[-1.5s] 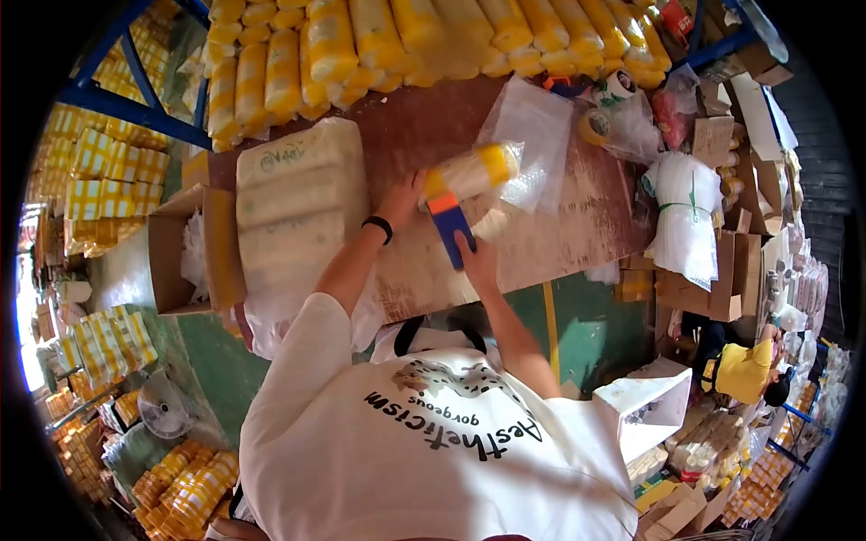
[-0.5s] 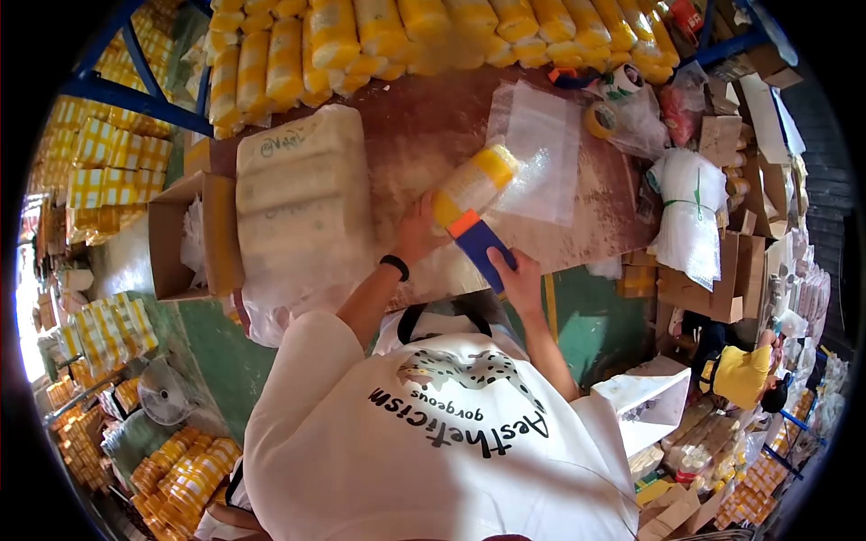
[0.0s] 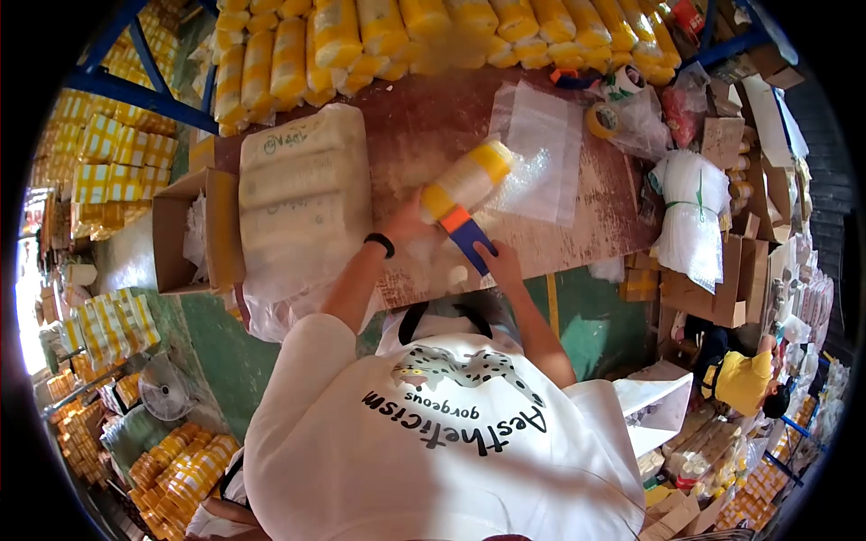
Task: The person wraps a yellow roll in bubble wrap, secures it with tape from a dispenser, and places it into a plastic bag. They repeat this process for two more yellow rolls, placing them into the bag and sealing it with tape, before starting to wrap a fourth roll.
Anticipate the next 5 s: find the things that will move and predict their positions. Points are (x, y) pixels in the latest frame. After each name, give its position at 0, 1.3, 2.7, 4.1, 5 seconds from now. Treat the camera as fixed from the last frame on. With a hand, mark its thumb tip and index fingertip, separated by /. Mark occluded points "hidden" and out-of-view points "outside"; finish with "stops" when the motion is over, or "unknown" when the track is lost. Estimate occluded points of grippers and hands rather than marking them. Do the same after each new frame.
blue and orange tape dispenser: (468, 238) (460, 225) (622, 219) (588, 199) (584, 195)
bubble-wrapped roll with yellow tape: (467, 181) (459, 169) (531, 226) hidden hidden
pale bubble-wrapped roll: hidden hidden hidden (489, 200) (480, 224)
left hand: (439, 230)/(425, 182) (431, 215)/(420, 165) (609, 215)/(614, 189) (478, 184)/(477, 174) (471, 227)/(472, 215)
right hand: (476, 244)/(487, 255) (466, 213)/(478, 219) (619, 241)/(626, 226) (477, 237)/(472, 184) (558, 196)/(569, 183)

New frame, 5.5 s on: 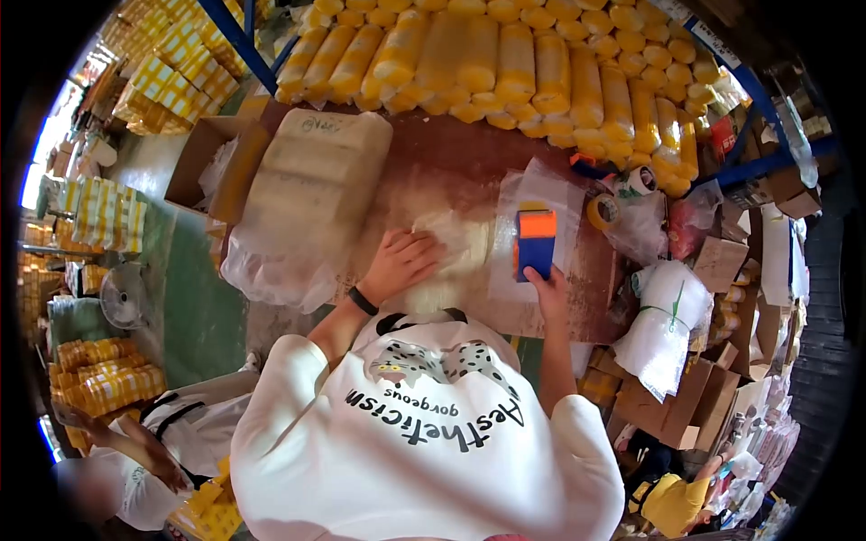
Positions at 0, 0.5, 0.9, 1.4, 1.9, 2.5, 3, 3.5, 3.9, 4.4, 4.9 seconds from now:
blue and orange tape dispenser: (536, 245) (467, 227) (455, 235) (445, 257) (422, 238) (430, 199) (402, 205) (387, 215) (367, 232) (374, 230) (375, 242)
pale bubble-wrapped roll: (433, 243) (425, 247) (413, 250) stops
left hand: (432, 262)/(442, 247) (422, 261)/(430, 249) (439, 190)/(441, 190) (417, 225)/(423, 225) (390, 181)/(394, 181) (355, 122)/(351, 105) (341, 141)/(327, 106) (303, 153)/(298, 132) (267, 162)/(259, 144) (286, 176)/(255, 132) (263, 194)/(255, 172)
right hand: (527, 268)/(525, 258) (481, 249)/(467, 243) (470, 259)/(456, 254) (456, 281)/(456, 270) (436, 270)/(439, 265) (445, 227)/(430, 221) (424, 231)/(415, 233) (415, 235)/(411, 238) (395, 256)/(399, 251) (389, 261)/(401, 248) (388, 268)/(397, 259)

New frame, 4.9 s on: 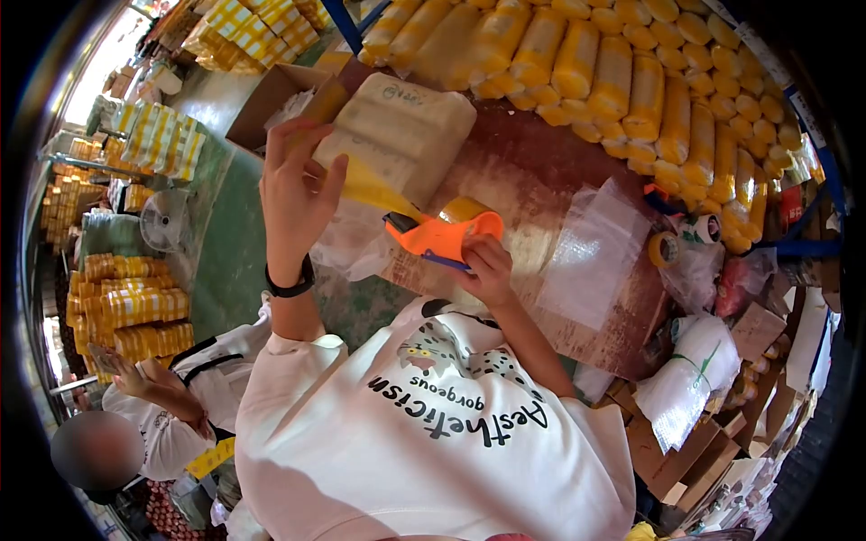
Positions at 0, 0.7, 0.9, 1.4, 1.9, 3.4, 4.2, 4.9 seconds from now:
blue and orange tape dispenser: (447, 235) (546, 247) (565, 266) (557, 281) (572, 306) (589, 276) (589, 269) (654, 292)
left hand: (338, 162)/(333, 136) (422, 245)/(432, 236) (460, 271)/(451, 271) (506, 299)/(511, 324) (580, 276)/(606, 279) (597, 244)/(617, 237) (603, 233)/(626, 237) (642, 230)/(681, 190)
right hand: (451, 261)/(462, 254) (551, 264)/(554, 255) (570, 276)/(573, 274) (550, 302)/(564, 290) (565, 295)/(574, 270) (622, 259)/(629, 257) (634, 261)/(645, 250) (549, 275)/(580, 259)

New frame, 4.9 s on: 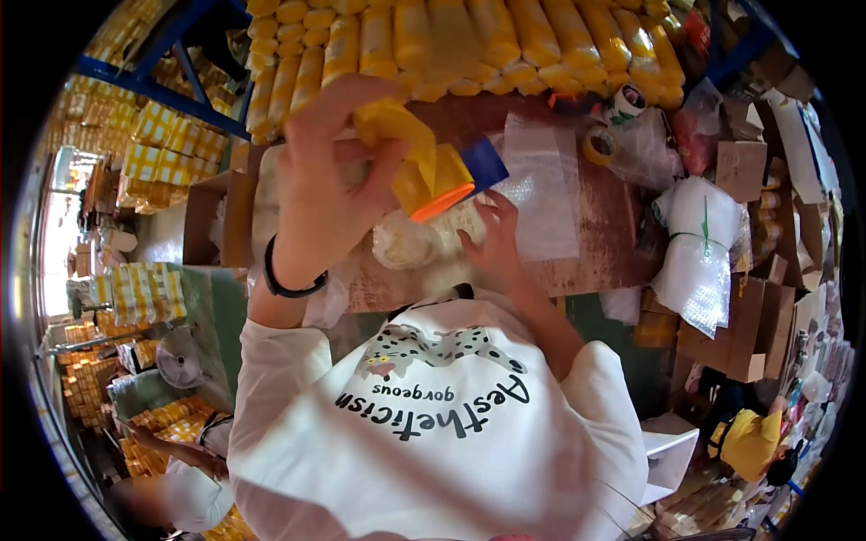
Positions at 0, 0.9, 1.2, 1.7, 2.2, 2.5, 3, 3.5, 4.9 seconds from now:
blue and orange tape dispenser: (448, 181) (461, 202) (453, 262) (451, 247) (472, 248) (495, 249) (485, 245) (496, 313) (380, 355)
left hand: (397, 140)/(360, 86) (386, 127)/(276, 44) (353, 130)/(286, 83) (311, 144)/(283, 133) (260, 313)/(266, 264) (271, 432)/(311, 370) (293, 383)/(319, 319) (286, 261)/(292, 260) (405, 211)/(411, 208)
right hand: (465, 231)/(473, 200) (470, 202)/(484, 192) (468, 275)/(460, 246) (470, 270)/(481, 250) (480, 266)/(482, 257) (482, 260)/(492, 244) (495, 260)/(498, 250) (519, 337)/(539, 323) (391, 375)/(388, 373)

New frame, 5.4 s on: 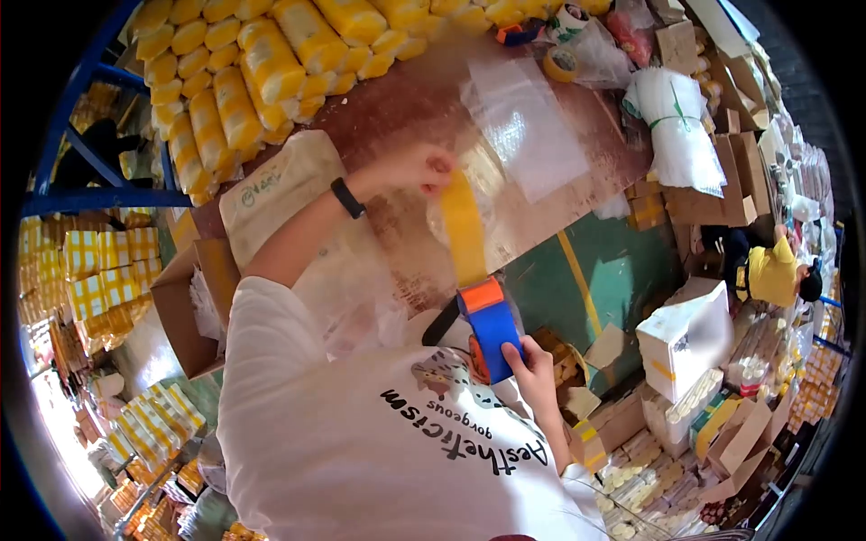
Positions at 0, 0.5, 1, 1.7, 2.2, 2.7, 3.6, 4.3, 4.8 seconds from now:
blue and orange tape dispenser: (489, 330) (479, 297) (474, 272) (437, 179) (454, 200) (500, 257) (516, 274) (511, 253) (521, 202)
pale bubble-wrapped roll: (456, 214) (464, 222) (460, 206) (423, 180) (427, 182) (437, 194) (440, 195) (439, 184) (475, 182)
left hand: (445, 183)/(453, 175) (490, 236)/(506, 192) (475, 216)/(482, 165) (412, 143)/(399, 131) (421, 142)/(404, 133) (423, 142)/(408, 134) (426, 139)/(410, 132) (459, 216)/(486, 200) (475, 213)/(471, 141)
right hand: (505, 346)/(507, 349) (488, 315)/(498, 315) (483, 291)/(490, 289) (445, 181)/(461, 189) (462, 201)/(481, 210) (515, 269)/(524, 273) (529, 284)/(537, 288) (523, 262)/(532, 264) (541, 213)/(543, 221)

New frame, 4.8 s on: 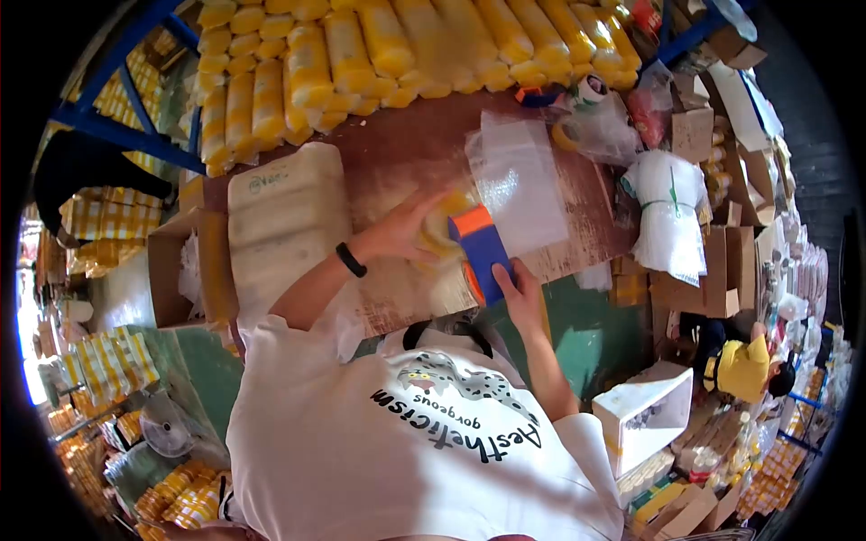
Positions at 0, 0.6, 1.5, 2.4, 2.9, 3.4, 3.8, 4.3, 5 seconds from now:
blue and orange tape dispenser: (482, 254) (469, 207) (457, 249) (466, 283) (459, 318) (455, 331) (435, 329) (429, 305) (423, 264)
pale bubble-wrapped roll: (444, 227) (425, 235) (413, 251) (422, 248) (433, 240) (436, 243) (434, 241) (433, 245) (393, 207)
left hand: (438, 255)/(449, 191) (429, 235)/(422, 198) (439, 253)/(434, 249) (426, 244)/(418, 226) (416, 240)/(420, 224) (443, 252)/(437, 233) (436, 254)/(441, 223) (417, 249)/(462, 230) (387, 176)/(387, 161)
right hand: (496, 268)/(498, 275) (472, 185)/(470, 194) (472, 223)/(462, 233) (493, 282)/(485, 281) (487, 330)/(480, 327) (487, 345)/(472, 335) (460, 349)/(451, 338) (430, 324)/(441, 325) (431, 275)/(441, 271)

